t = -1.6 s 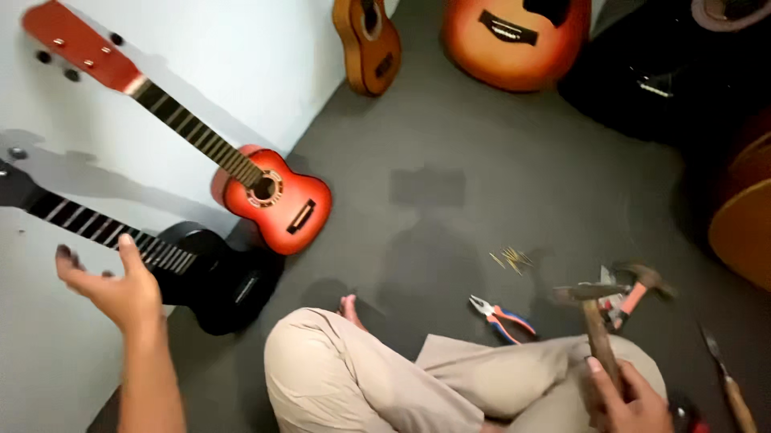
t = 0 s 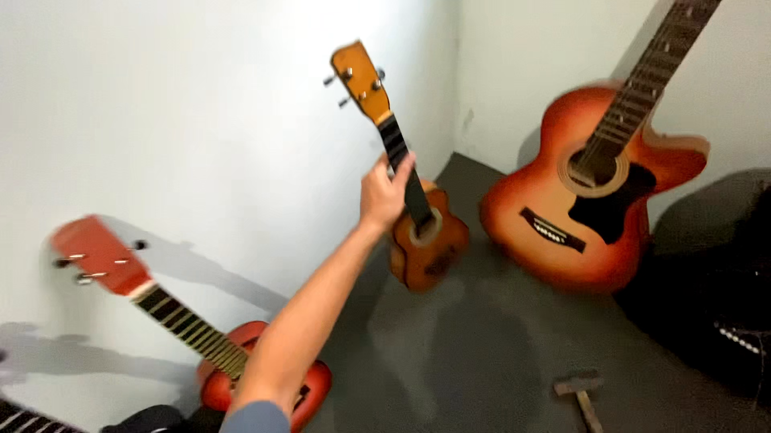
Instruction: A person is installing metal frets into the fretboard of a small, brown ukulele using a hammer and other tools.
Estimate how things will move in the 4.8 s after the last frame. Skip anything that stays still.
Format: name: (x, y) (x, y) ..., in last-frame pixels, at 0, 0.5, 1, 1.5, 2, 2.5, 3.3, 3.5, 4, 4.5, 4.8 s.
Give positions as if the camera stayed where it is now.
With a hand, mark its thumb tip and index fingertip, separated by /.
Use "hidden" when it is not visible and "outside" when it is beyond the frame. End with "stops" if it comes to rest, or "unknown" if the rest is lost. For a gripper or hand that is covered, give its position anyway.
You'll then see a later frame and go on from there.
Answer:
small brown ukulele: (419, 210) outside outside outside outside outside outside outside outside outside outside
left hand: (413, 155)/(405, 164) outside outside outside outside outside outside outside outside outside outside

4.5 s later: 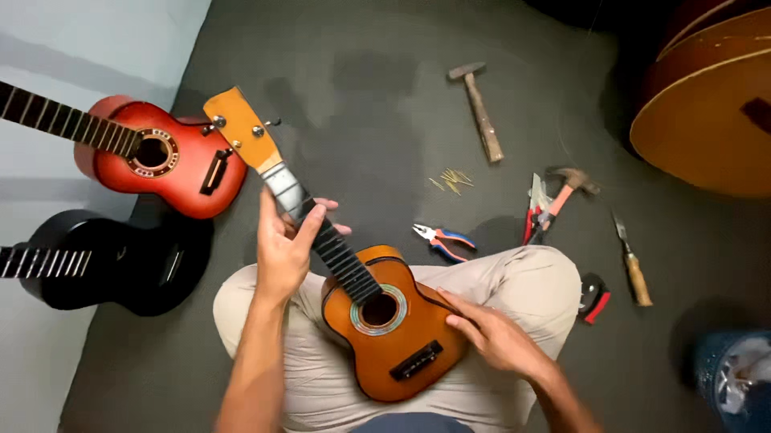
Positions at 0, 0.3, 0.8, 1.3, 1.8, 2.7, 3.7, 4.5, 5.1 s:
small brown ukulele: (364, 291) (367, 293) (361, 287) (361, 282) (358, 287) (376, 300) (384, 300) (388, 310) (386, 308)
left hand: (320, 207)/(296, 181) (322, 208)/(304, 194) (298, 196)/(305, 185) (311, 203)/(311, 183) (309, 203)/(315, 186) (339, 230)/(340, 178) (361, 201)/(369, 168) (365, 221)/(368, 181) (337, 209)/(364, 186)
right hand: (450, 320)/(439, 292) (448, 321)/(433, 295) (444, 318)/(433, 295) (443, 314)/(431, 293) (445, 326)/(432, 305) (431, 335)/(426, 297) (442, 349)/(437, 314) (443, 347)/(434, 320) (445, 342)/(440, 311)

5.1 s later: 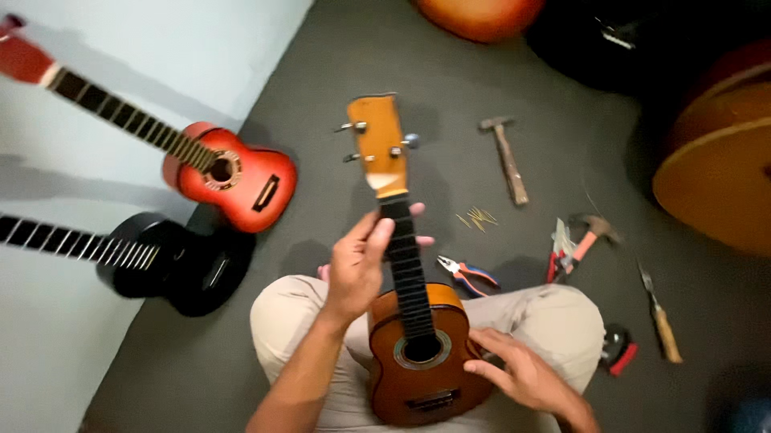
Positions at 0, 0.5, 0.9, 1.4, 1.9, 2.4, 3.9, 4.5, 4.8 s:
small brown ukulele: (417, 322) (413, 314) (405, 306) (401, 299) (393, 290) (403, 297) stops
thin brass fret wire: hidden hidden hidden (496, 221) (489, 217) (446, 255) (407, 298) stops
left hand: (388, 223)/(410, 207) (350, 234)/(363, 215) (334, 232)/(352, 211) (340, 230)/(355, 206) (348, 211)/(368, 205) (373, 223)/(390, 232) (408, 315)/(386, 249) stops
right hand: (468, 366)/(463, 338) (465, 338)/(455, 317) (493, 247)/(493, 236) (496, 227)/(501, 222) (495, 226)/(498, 222) (450, 263)/(451, 245) (424, 296)/(416, 297) (421, 297)/(414, 289) (422, 299)/(414, 289)

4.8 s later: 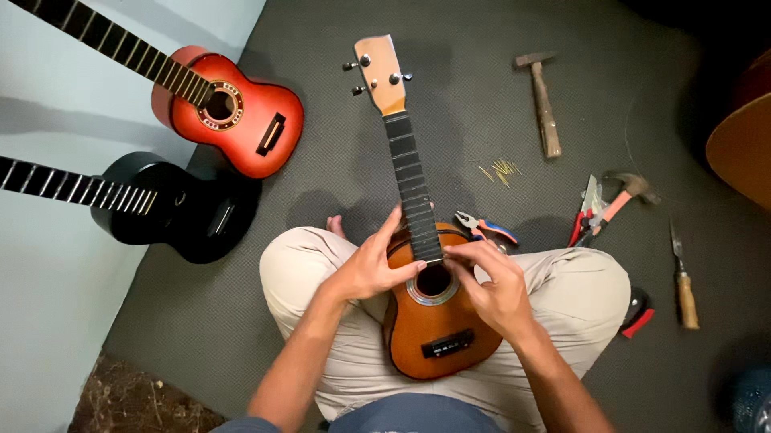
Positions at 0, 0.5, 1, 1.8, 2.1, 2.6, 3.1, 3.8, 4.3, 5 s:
small brown ukulele: (428, 255) (427, 254) (428, 255) (427, 253) (428, 253) (429, 256) (420, 268) (421, 296) stops
thin brass fret wire: (434, 261) (433, 260) (432, 261) (432, 259) (431, 259) (435, 262) (455, 267) (438, 211) (409, 221) (407, 230)
left hand: (428, 273)/(406, 204) (429, 272)/(406, 204) (429, 277)/(407, 200) (430, 272)/(407, 199) (428, 272)/(408, 200) (427, 277)/(408, 201) (402, 209)/(412, 199) (375, 204)/(407, 171) (385, 228)/(399, 191) (387, 238)/(401, 205)
right hand: (445, 263)/(439, 253) (443, 260)/(443, 249) (445, 260)/(446, 246) (443, 260)/(445, 249) (441, 258)/(445, 247) (445, 260)/(452, 245) (473, 265)/(479, 254) (460, 212)/(482, 196) (430, 222)/(449, 206) (426, 224)/(446, 207)

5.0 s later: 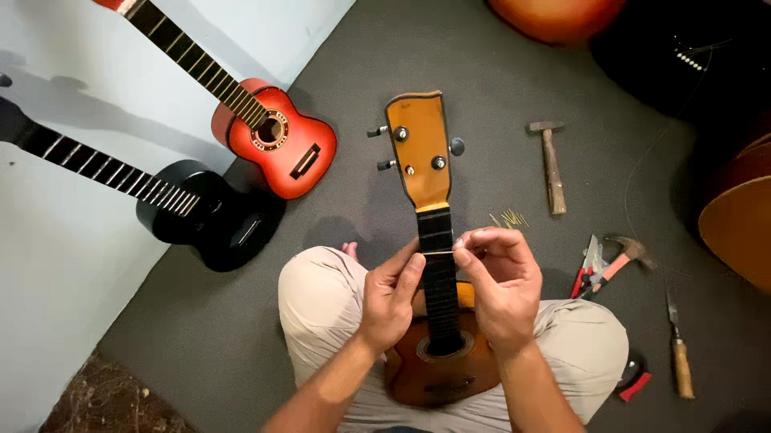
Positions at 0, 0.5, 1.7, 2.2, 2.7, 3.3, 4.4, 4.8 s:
thin brass fret wire: (438, 253) (441, 254) (447, 263) (441, 270) (443, 268) (445, 267) (452, 278) (446, 277)
left hand: (421, 257)/(435, 230) (425, 262)/(437, 238) (417, 267)/(438, 240) (418, 275)/(435, 242) (421, 275)/(438, 244) (422, 275)/(439, 244) (430, 281)/(441, 247) (434, 284)/(449, 249)
right hand: (455, 250)/(475, 237) (453, 255)/(477, 247) (469, 266)/(488, 251) (462, 271)/(480, 253) (464, 269)/(482, 251) (463, 267)/(485, 257) (473, 279)/(493, 260) (464, 282)/(485, 260)

